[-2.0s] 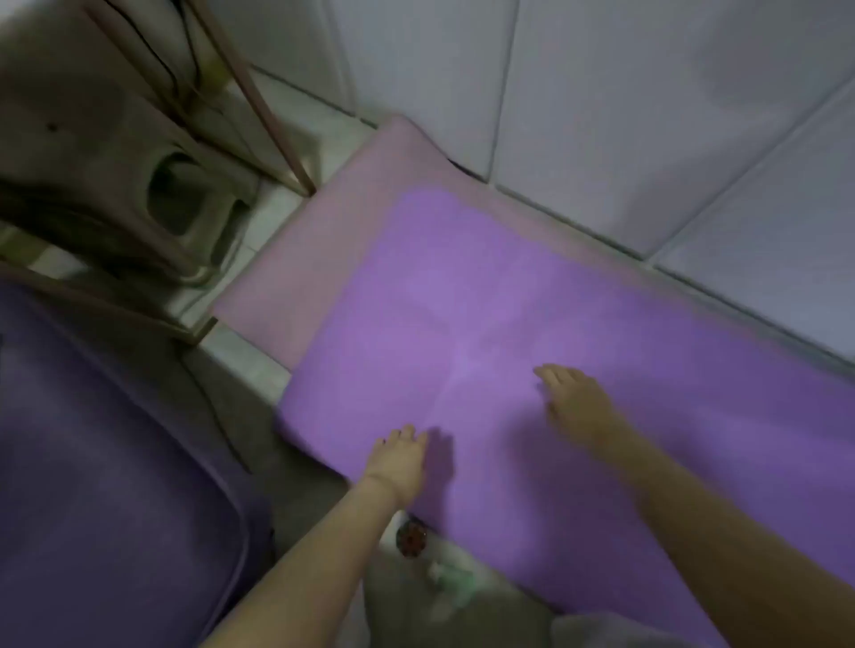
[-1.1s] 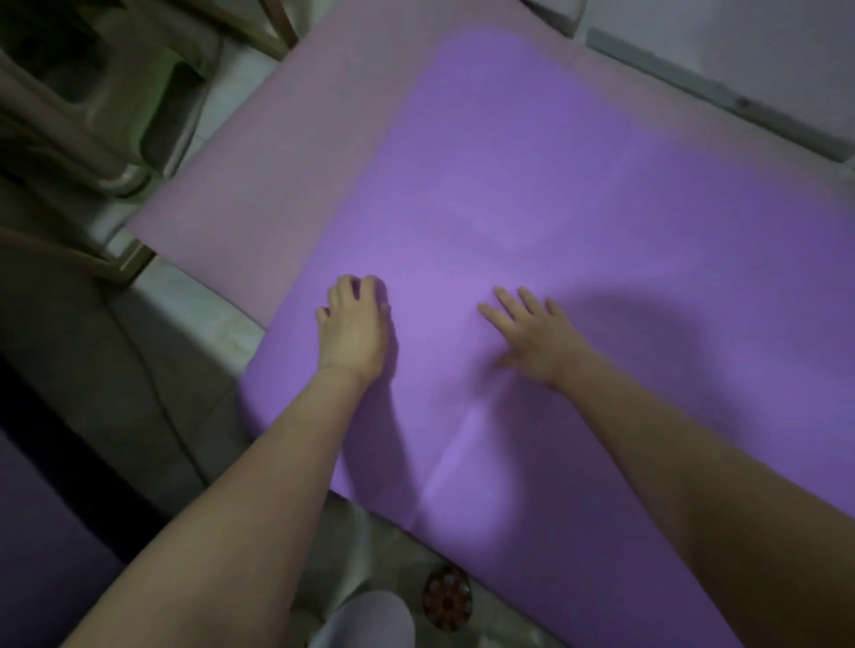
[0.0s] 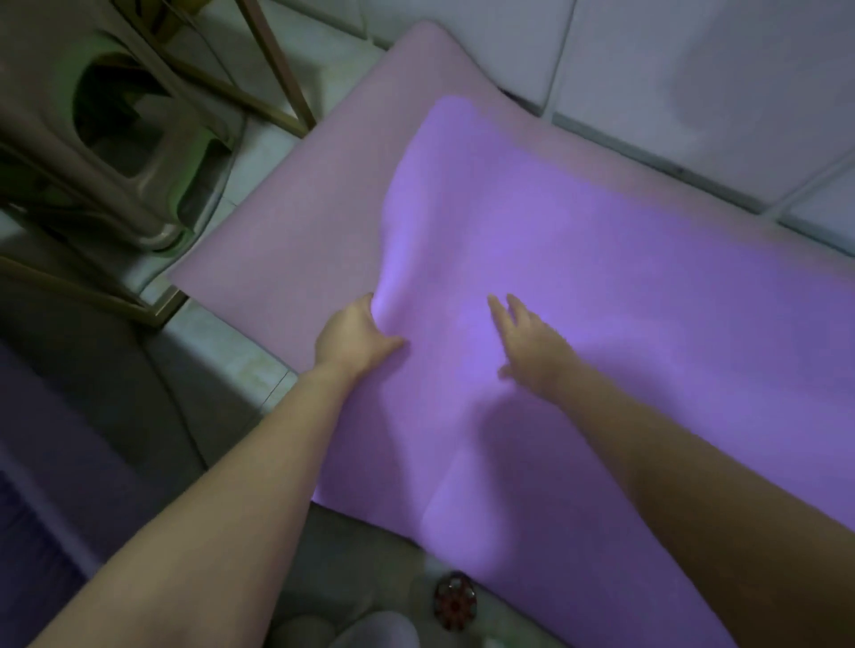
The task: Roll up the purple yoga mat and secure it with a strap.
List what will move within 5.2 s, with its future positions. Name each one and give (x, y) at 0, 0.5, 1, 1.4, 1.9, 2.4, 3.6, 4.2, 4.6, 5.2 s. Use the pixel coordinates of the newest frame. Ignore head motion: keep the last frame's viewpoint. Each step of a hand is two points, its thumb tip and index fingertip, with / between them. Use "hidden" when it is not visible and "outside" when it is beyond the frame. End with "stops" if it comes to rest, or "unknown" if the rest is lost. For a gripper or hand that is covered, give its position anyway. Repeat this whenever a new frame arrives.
purple yoga mat: (574, 361) (781, 514) outside outside outside outside outside outside outside outside
left hand: (403, 336)/(383, 307) (600, 428)/(629, 390) (695, 616)/(837, 535) outside outside outside outside outside outside outside
right hand: (504, 367)/(495, 292) (799, 383)/(769, 307) outside outside outside outside outside outside outside outside

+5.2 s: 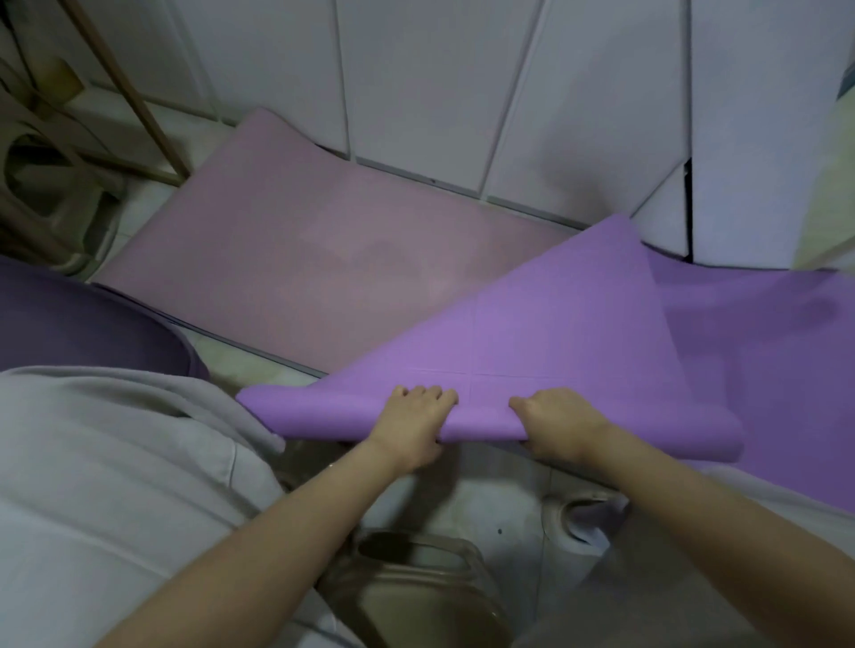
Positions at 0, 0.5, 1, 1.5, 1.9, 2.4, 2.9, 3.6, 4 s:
purple yoga mat: (588, 354) (597, 362) (598, 367) (599, 362) (600, 367) (600, 359) (582, 356) (631, 379) (613, 366)
left hand: (437, 440)/(446, 404) (454, 441)/(460, 409) (444, 436)/(456, 425) (449, 457)/(450, 439) (420, 477)/(449, 431) (436, 441)/(445, 423) (410, 447)/(427, 414) (469, 471)/(480, 441) (455, 446)/(460, 394)
right hand: (509, 425)/(512, 399) (524, 437)/(517, 398) (528, 473)/(524, 436) (530, 446)/(511, 413) (527, 444)/(517, 431) (548, 477)/(522, 431) (505, 419)/(499, 400) (538, 464)/(537, 416) (528, 435)/(527, 398)

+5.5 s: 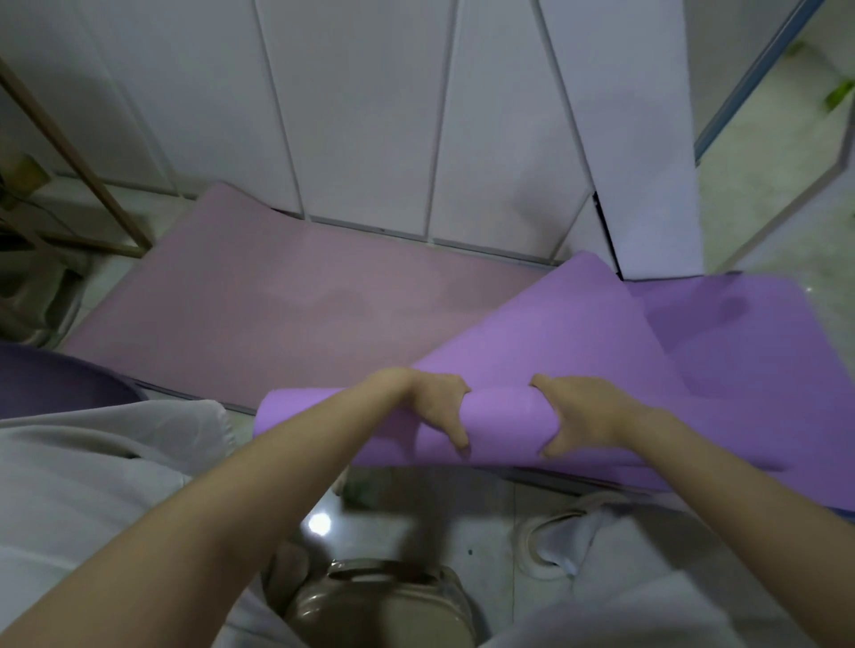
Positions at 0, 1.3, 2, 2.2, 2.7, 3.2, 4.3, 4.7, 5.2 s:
purple yoga mat: (601, 374) (592, 379) (577, 371) (582, 378) (580, 380) (580, 382) (595, 399) (578, 396) (579, 393)
left hand: (470, 455)/(468, 416) (461, 454)/(464, 393) (438, 419)/(442, 406) (442, 432)/(444, 422) (398, 459)/(407, 422) (420, 471)/(420, 455) (424, 501)/(445, 480) (431, 489)/(428, 445) (446, 496)/(452, 445)
right hand: (535, 451)/(534, 394) (538, 445)/(518, 404) (508, 400)/(496, 388) (504, 432)/(500, 388) (491, 410)/(489, 397) (493, 466)/(496, 425) (519, 536)/(506, 459) (489, 479)/(473, 435) (509, 491)/(493, 442)

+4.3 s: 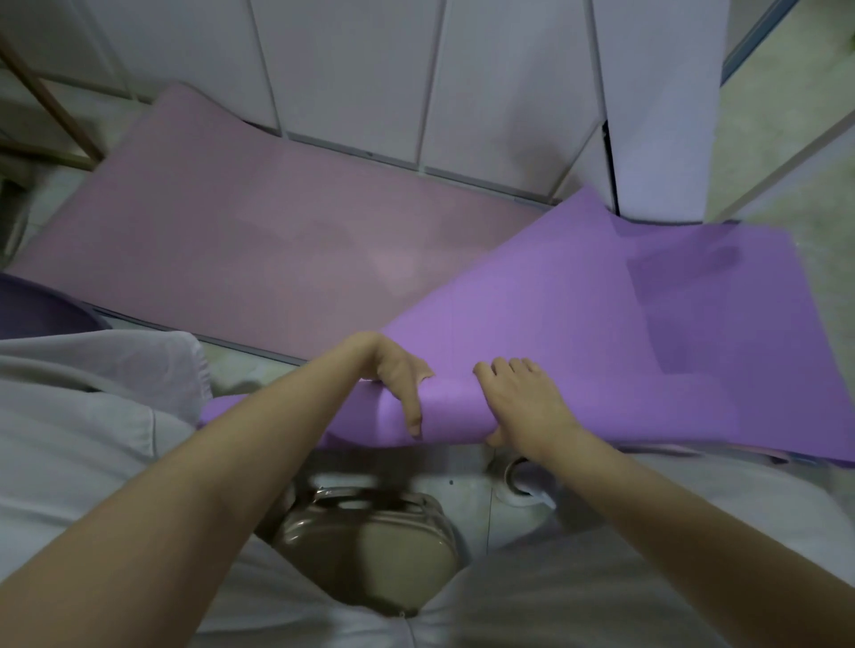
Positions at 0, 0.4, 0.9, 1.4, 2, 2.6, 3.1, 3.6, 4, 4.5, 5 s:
purple yoga mat: (594, 341) (576, 337) (577, 335) (584, 342) (594, 339) (598, 333) (616, 338) (607, 331) (615, 339) stops
left hand: (413, 437)/(434, 418) (419, 426)/(417, 383) (434, 433)/(442, 384) (449, 438)/(449, 386) (466, 428)/(467, 386) (445, 424)/(450, 361) (456, 426)/(463, 389) (454, 415)/(455, 353) (465, 418)/(463, 370) (460, 421)/(465, 363) (455, 453)/(471, 368)
right hand: (505, 472)/(496, 399) (479, 417)/(464, 375) (498, 429)/(484, 381) (498, 434)/(487, 392) (518, 426)/(506, 368) (491, 416)/(489, 378) (515, 422)/(503, 355) (495, 404)/(489, 357) (506, 420)/(497, 363) (503, 401)/(489, 347) (499, 421)/(498, 373)

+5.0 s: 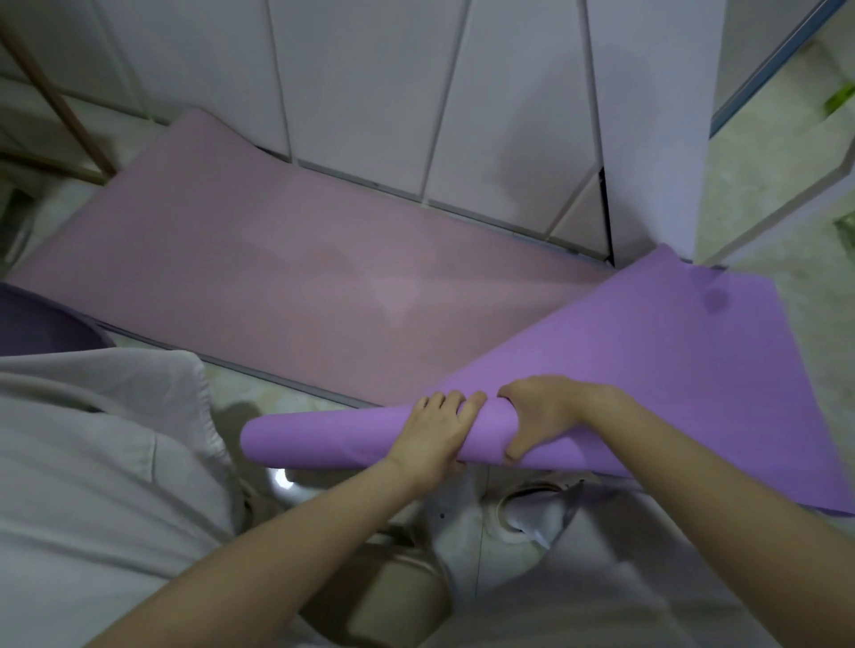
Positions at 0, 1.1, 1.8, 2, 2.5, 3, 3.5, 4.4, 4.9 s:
purple yoga mat: (615, 381) (638, 385) (651, 393) (646, 395) (648, 392) (652, 395) (644, 389) (525, 367) (528, 376)
left hand: (452, 487)/(471, 401) (470, 461)/(479, 401) (475, 471)/(478, 413) (482, 484)/(479, 404) (482, 453)/(480, 404) (496, 472)/(502, 392) (486, 435)/(486, 384) (376, 396)/(399, 363) (382, 447)/(406, 401)
right hand: (499, 457)/(498, 407) (520, 461)/(520, 414) (527, 443)/(518, 398) (527, 455)/(525, 397) (536, 435)/(519, 389) (560, 450)/(547, 389) (568, 409)/(535, 362) (452, 434)/(452, 373) (452, 462)/(453, 402)

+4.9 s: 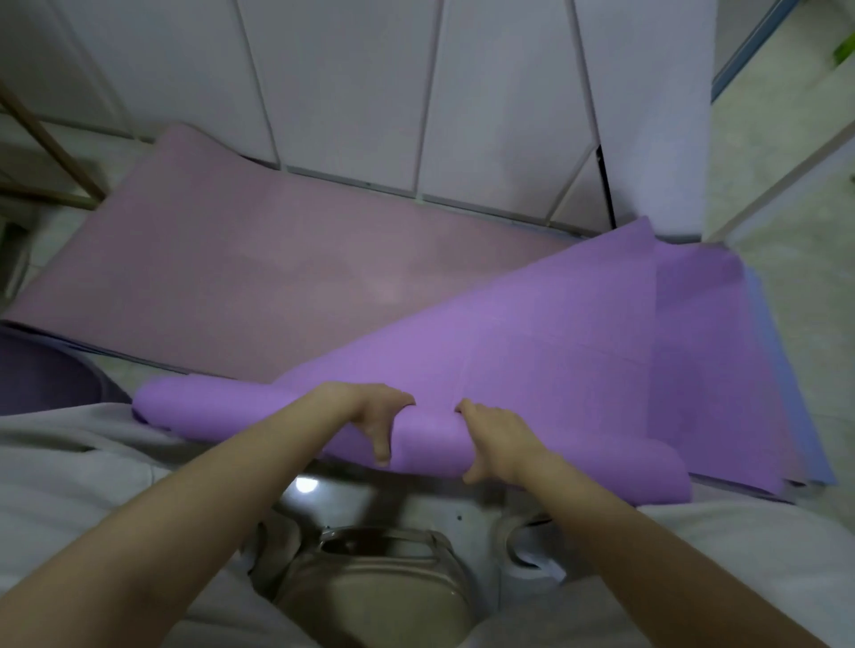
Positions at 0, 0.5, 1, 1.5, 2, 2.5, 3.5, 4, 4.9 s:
purple yoga mat: (534, 374) (540, 377) (554, 387) (563, 391) (567, 393) (571, 388) (595, 392) (586, 412) (584, 398)
left hand: (387, 459)/(410, 408) (384, 471)/(415, 405) (405, 483)/(427, 424) (412, 469)/(435, 412) (422, 477)/(443, 416) (412, 455)/(437, 398) (406, 492)/(440, 407) (419, 491)/(447, 437) (418, 471)/(445, 401)
right hand: (461, 469)/(458, 406) (464, 480)/(460, 419) (460, 487)/(450, 421) (460, 478)/(457, 416) (476, 480)/(470, 418) (472, 471)/(470, 408) (481, 476)/(476, 413) (487, 549)/(481, 447) (510, 515)/(489, 410)

